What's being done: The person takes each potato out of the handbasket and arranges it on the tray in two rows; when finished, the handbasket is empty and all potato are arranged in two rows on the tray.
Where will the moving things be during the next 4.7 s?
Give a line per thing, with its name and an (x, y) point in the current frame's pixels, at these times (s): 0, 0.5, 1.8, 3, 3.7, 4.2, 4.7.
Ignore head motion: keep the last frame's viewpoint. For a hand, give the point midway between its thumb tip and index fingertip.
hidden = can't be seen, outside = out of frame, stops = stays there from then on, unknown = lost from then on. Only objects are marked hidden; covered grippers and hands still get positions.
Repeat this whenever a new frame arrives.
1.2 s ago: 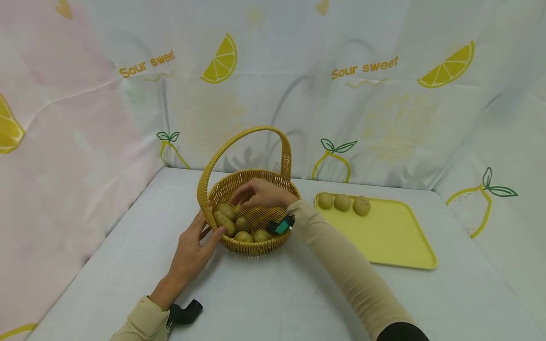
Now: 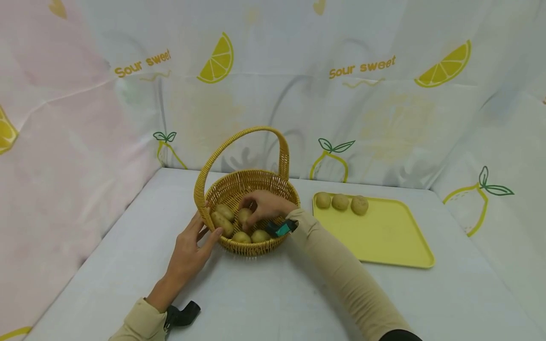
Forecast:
small round potato: (245, 217) (245, 208) (293, 199) (357, 188) (375, 194) (378, 201) (377, 205)
right hand: (236, 221) (235, 210) (284, 201) (347, 188) (367, 193) (372, 200) (370, 206)

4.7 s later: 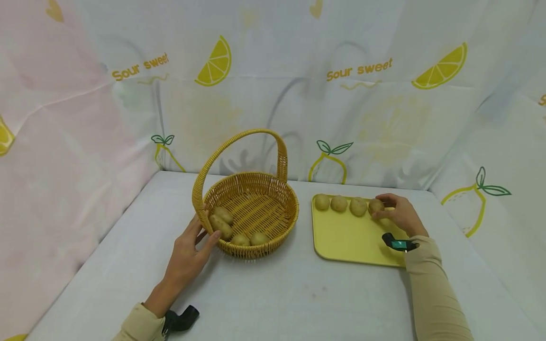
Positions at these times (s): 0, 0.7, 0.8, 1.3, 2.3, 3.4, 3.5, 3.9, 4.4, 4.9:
right hand: (369, 207) (371, 208) (371, 208) (368, 189) (258, 188) (219, 207) (219, 209) (218, 217) stops

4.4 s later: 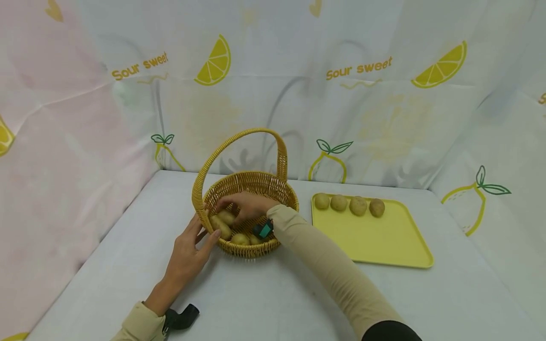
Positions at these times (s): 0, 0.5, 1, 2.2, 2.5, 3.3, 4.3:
oval potato: (227, 217) (228, 216) (229, 207) (230, 196) (235, 194) (249, 197) (273, 197)
right hand: (219, 219) (222, 217) (224, 210) (223, 199) (227, 198) (242, 198) (266, 199)

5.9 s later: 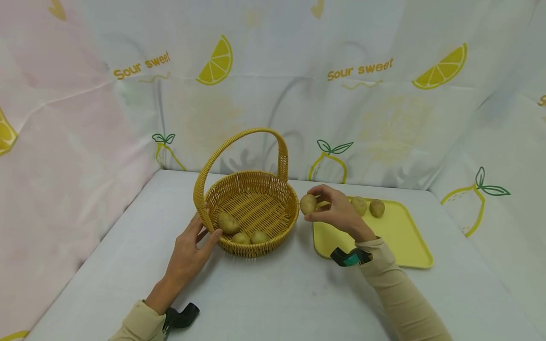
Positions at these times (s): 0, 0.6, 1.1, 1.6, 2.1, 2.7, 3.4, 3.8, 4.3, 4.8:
oval potato: (308, 205) (318, 208) (322, 211) (324, 215) stops
right hand: (301, 207) (311, 211) (316, 214) (318, 217) (318, 218) (318, 219) (319, 206) (297, 192) (269, 186) (249, 188)

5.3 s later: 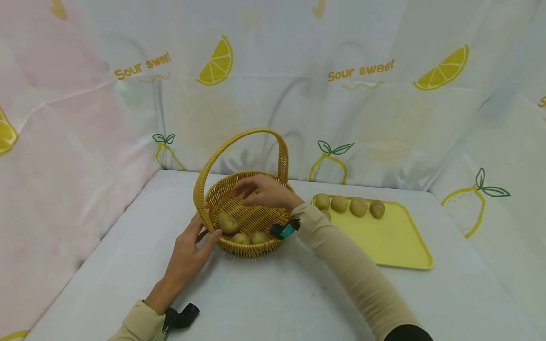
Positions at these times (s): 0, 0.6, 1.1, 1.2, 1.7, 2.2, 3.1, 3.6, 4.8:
large oval potato: (228, 223) (228, 223) (228, 224) (228, 225) (228, 222) (229, 218) (229, 203) (238, 197) (255, 194)
right hand: (232, 198) (220, 214) (220, 222) (221, 222) (223, 221) (222, 216) (223, 202) (230, 197) (248, 193)

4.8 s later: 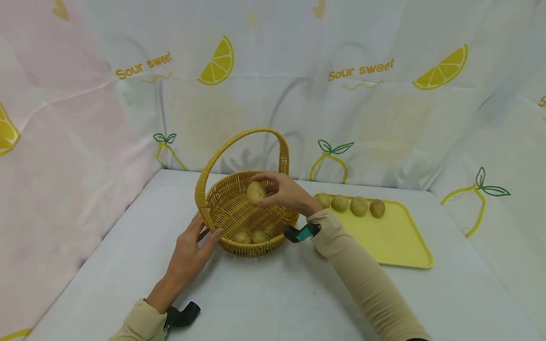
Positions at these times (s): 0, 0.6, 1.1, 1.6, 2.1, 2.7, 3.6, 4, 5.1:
large oval potato: (256, 193) (264, 194) (276, 196) (288, 198) (301, 199) (315, 203) (335, 206) (339, 209) (341, 219)
right hand: (248, 193) (257, 194) (269, 195) (282, 197) (295, 198) (309, 202) (332, 207) (336, 209) (338, 217)

